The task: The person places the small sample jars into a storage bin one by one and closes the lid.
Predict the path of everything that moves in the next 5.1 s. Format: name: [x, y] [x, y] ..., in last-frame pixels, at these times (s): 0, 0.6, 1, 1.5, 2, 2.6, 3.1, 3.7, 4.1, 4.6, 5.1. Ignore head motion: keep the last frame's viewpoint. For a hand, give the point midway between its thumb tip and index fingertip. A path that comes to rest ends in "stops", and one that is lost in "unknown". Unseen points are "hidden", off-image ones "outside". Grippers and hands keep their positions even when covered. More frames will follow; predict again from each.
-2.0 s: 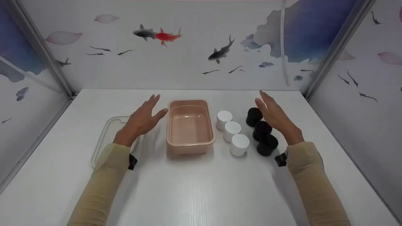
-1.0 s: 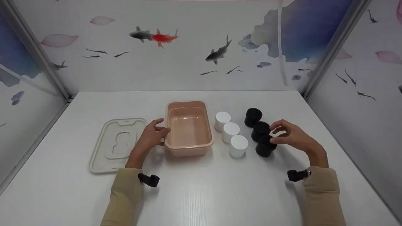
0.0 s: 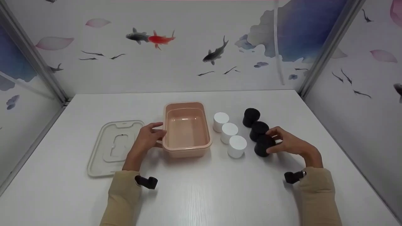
small black jar: [264, 146] [262, 138] [253, 130] [241, 126] [227, 121] [207, 113] [192, 109] [182, 110] [179, 110] [177, 113] [178, 116]
right hand: [269, 143] [266, 134] [257, 126] [244, 122] [229, 117] [208, 109] [194, 104] [184, 105] [180, 106] [180, 110] [181, 114]

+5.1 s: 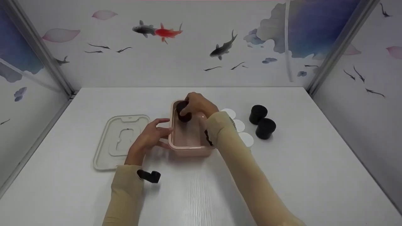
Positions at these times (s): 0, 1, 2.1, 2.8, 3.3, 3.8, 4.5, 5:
right hand: [187, 109] [187, 113] [207, 98] [234, 103] [260, 109] [271, 116] [270, 126] [268, 126]

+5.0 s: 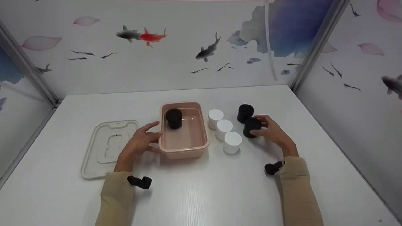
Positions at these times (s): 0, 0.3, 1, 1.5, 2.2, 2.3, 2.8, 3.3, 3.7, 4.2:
small black jar: [252, 127] [252, 123] [249, 113] [233, 113] [210, 112] [208, 112] [194, 114] [184, 117] [178, 123] [174, 129]
right hand: [255, 124] [255, 120] [250, 108] [237, 109] [212, 109] [210, 110] [196, 114] [187, 116] [181, 120] [179, 129]

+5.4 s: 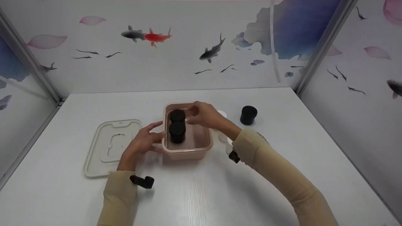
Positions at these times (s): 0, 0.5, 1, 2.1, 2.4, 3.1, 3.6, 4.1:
small black jar: [248, 116] [248, 116] [248, 116] [248, 116] [248, 115] [248, 112] [247, 107] [239, 102]
right hand: [191, 117] [210, 102] [225, 103] [247, 106] [249, 109] [251, 109] [250, 103] [241, 99]

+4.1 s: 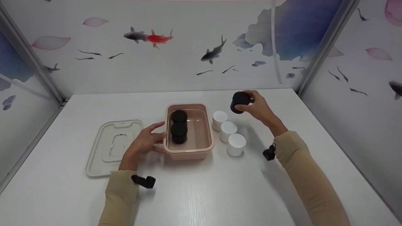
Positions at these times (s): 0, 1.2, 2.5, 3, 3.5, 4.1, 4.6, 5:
small black jar: [240, 102] [204, 116] [181, 136] [179, 139] stops
right hand: [242, 100] [206, 115] [182, 136] [181, 141] [179, 142] [195, 128] [216, 128] [234, 133]

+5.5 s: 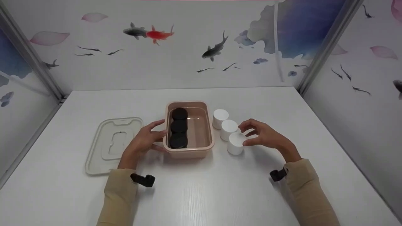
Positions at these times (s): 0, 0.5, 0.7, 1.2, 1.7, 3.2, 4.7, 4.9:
small white jar: [236, 144] [237, 143] [236, 143] [237, 145] [234, 135] [201, 110] [194, 113] [194, 116]
right hand: [244, 136] [242, 140] [241, 141] [240, 142] [236, 134] [204, 107] [198, 112] [197, 115]

